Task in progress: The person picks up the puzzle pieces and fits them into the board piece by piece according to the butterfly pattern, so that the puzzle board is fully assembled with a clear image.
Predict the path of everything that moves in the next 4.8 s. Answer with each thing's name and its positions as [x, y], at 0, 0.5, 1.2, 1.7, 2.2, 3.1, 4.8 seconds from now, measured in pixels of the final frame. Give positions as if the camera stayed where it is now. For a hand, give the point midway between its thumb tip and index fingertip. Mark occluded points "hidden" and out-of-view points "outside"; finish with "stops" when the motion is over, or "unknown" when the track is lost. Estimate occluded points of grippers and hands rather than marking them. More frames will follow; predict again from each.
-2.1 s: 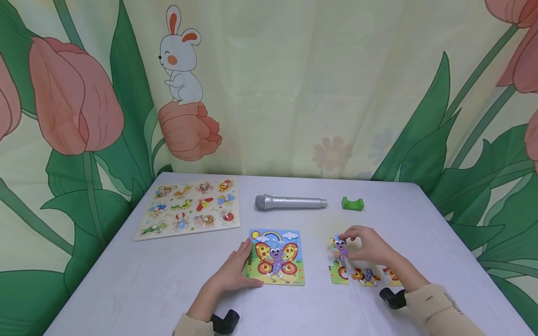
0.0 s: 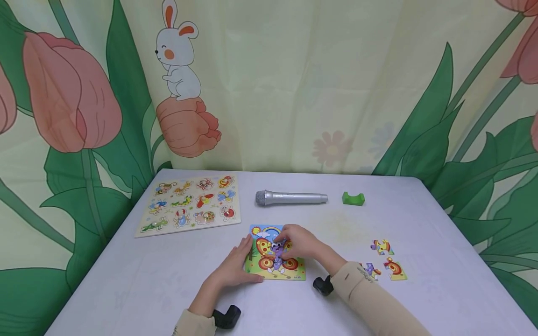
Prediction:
right hand: [279, 252] [278, 252] [278, 252] [283, 248] [304, 242] [359, 235] [391, 250]

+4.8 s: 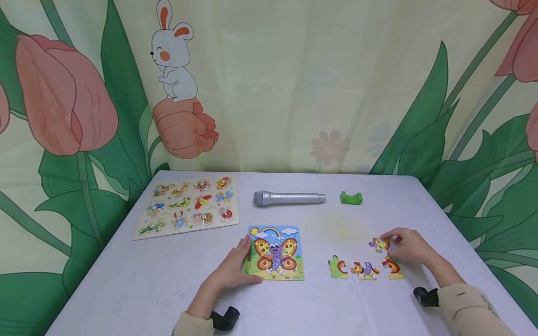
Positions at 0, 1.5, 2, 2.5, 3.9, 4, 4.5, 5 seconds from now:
yellow spotted wing puzzle piece: [380, 245] [319, 241] [301, 246] [290, 248] stops
right hand: [389, 249] [328, 246] [309, 251] [297, 253] [293, 253] [294, 252] [304, 251] [320, 254]

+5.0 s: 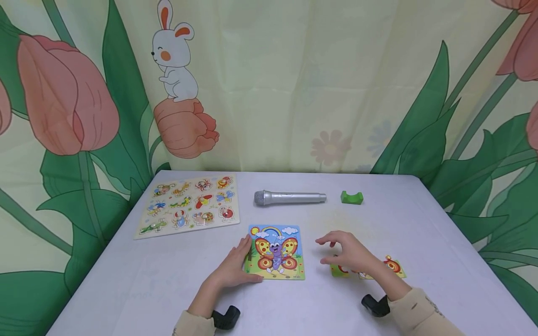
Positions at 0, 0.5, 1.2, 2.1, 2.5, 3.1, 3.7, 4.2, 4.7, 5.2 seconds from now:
green puzzle piece with wing edge: [340, 271] [340, 271] [338, 267] [337, 266] [329, 262] [301, 260] [273, 264] [262, 264] stops
right hand: [321, 253] [339, 261] [343, 269] [341, 267] [334, 264] [305, 263] [277, 266] [264, 268] stops

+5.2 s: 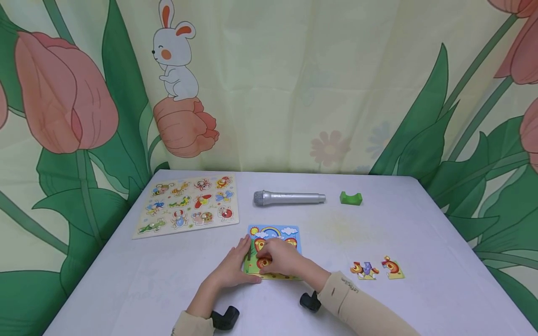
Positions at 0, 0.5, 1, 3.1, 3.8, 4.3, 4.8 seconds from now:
purple butterfly body puzzle piece: [365, 270] [365, 270] [365, 270] [363, 267] [341, 261] [311, 256] [286, 260]
right hand: [260, 267] [271, 264] [297, 262] [367, 270] [345, 263] [315, 259] [292, 263]

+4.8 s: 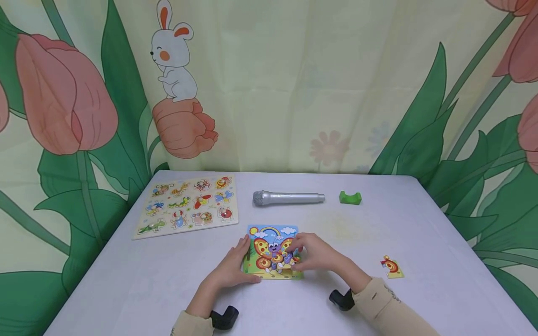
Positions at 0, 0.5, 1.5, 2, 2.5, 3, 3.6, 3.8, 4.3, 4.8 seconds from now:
purple butterfly body puzzle piece: [284, 259] [274, 263] stops
right hand: [291, 263] [279, 266] [277, 269] [277, 269] [290, 259] [326, 252] [367, 250] [378, 254] [394, 269] [396, 272]

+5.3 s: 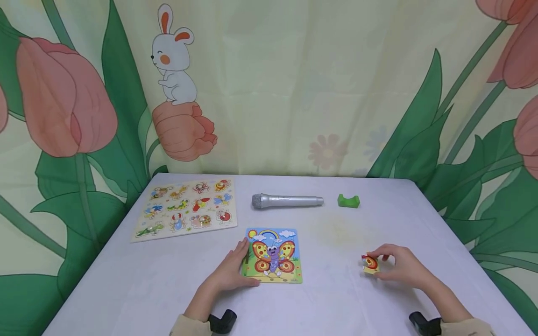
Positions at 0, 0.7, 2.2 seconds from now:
orange ringed wing puzzle piece: [371, 264] [317, 259] [287, 266]
right hand: [374, 268] [319, 264] [289, 272]

